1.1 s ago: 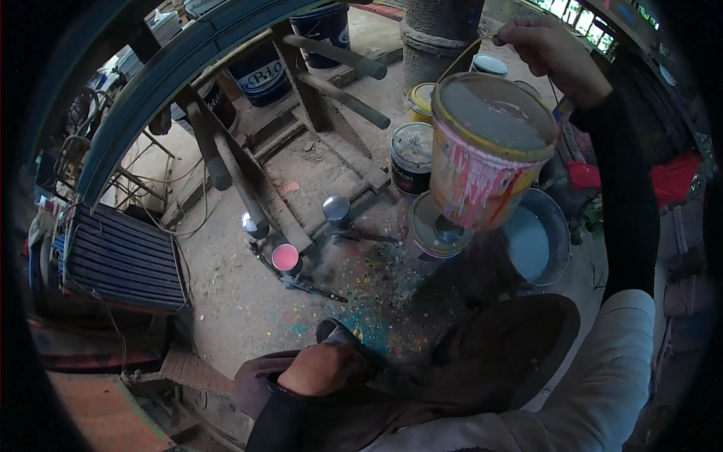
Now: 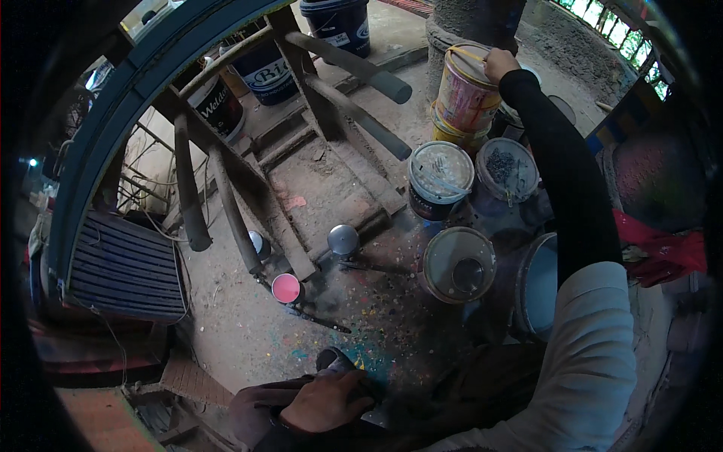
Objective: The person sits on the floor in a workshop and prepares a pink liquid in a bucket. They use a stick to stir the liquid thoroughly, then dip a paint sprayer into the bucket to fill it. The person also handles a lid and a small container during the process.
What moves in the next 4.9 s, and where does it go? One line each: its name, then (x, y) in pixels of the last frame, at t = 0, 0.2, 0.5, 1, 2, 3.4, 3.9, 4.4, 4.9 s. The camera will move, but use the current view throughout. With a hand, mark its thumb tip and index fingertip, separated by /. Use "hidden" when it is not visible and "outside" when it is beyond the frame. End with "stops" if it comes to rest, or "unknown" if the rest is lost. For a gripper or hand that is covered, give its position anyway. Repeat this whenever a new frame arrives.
spray gun with cup of pink paint: (289, 301) (289, 301) (289, 301) (289, 301) (289, 301) (286, 303) (352, 311) (399, 315) (401, 320)
round metal spray cup lid: (468, 275) (468, 275) (468, 275) (468, 275) (468, 275) (468, 275) (468, 275) (449, 269) (413, 314)
left hand: (369, 402)/(363, 374) (370, 408)/(363, 378) (373, 419)/(366, 385) (374, 416)/(368, 383) (354, 407)/(349, 401) (310, 302)/(307, 307) (358, 319)/(346, 321) (396, 326)/(381, 324) (406, 329)/(391, 325)
right hand: (487, 63)/(487, 61) (482, 75)/(477, 64) (501, 83)/(495, 71) (472, 76)/(479, 68) (496, 111)/(502, 108) (482, 369)/(479, 351) (483, 306)/(479, 283) (452, 289)/(448, 254) (428, 330)/(428, 308)

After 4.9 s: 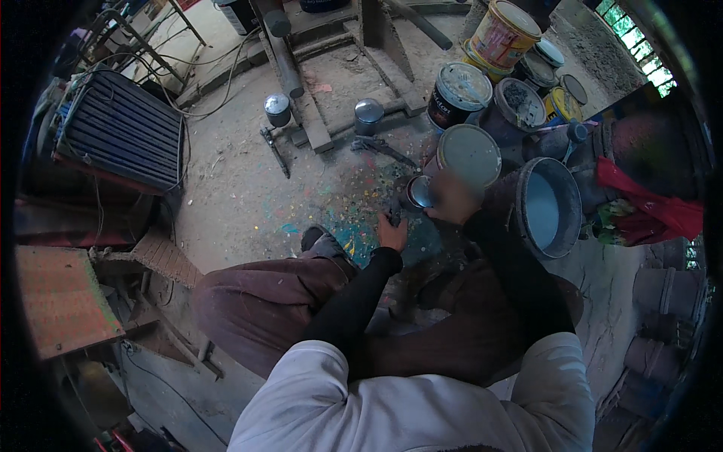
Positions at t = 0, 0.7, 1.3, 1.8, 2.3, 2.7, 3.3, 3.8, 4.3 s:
spray gun with cup of pink paint: (407, 199) (398, 204) (317, 169) (310, 165) (298, 163) (302, 165) (316, 167) stops
round metal spray cup lid: (421, 191) (412, 196) (317, 151) (306, 152) (293, 149) (295, 146) (310, 149) (310, 149) hidden
left hand: (405, 219)/(390, 214) (397, 222)/(382, 220) (326, 182)/(318, 191) (317, 175)/(312, 188) (318, 169)/(303, 184) (347, 189)/(336, 193) (385, 196)/(374, 180) (416, 286)/(436, 252) (420, 159)/(417, 161)
right hand: (432, 212)/(436, 190) (422, 215)/(409, 185) (501, 211)/(501, 206) (521, 185)/(510, 178) (617, 193)/(617, 194) (651, 201)/(649, 211) (639, 230)/(641, 238) (603, 281)/(603, 284) (556, 288)/(560, 288)

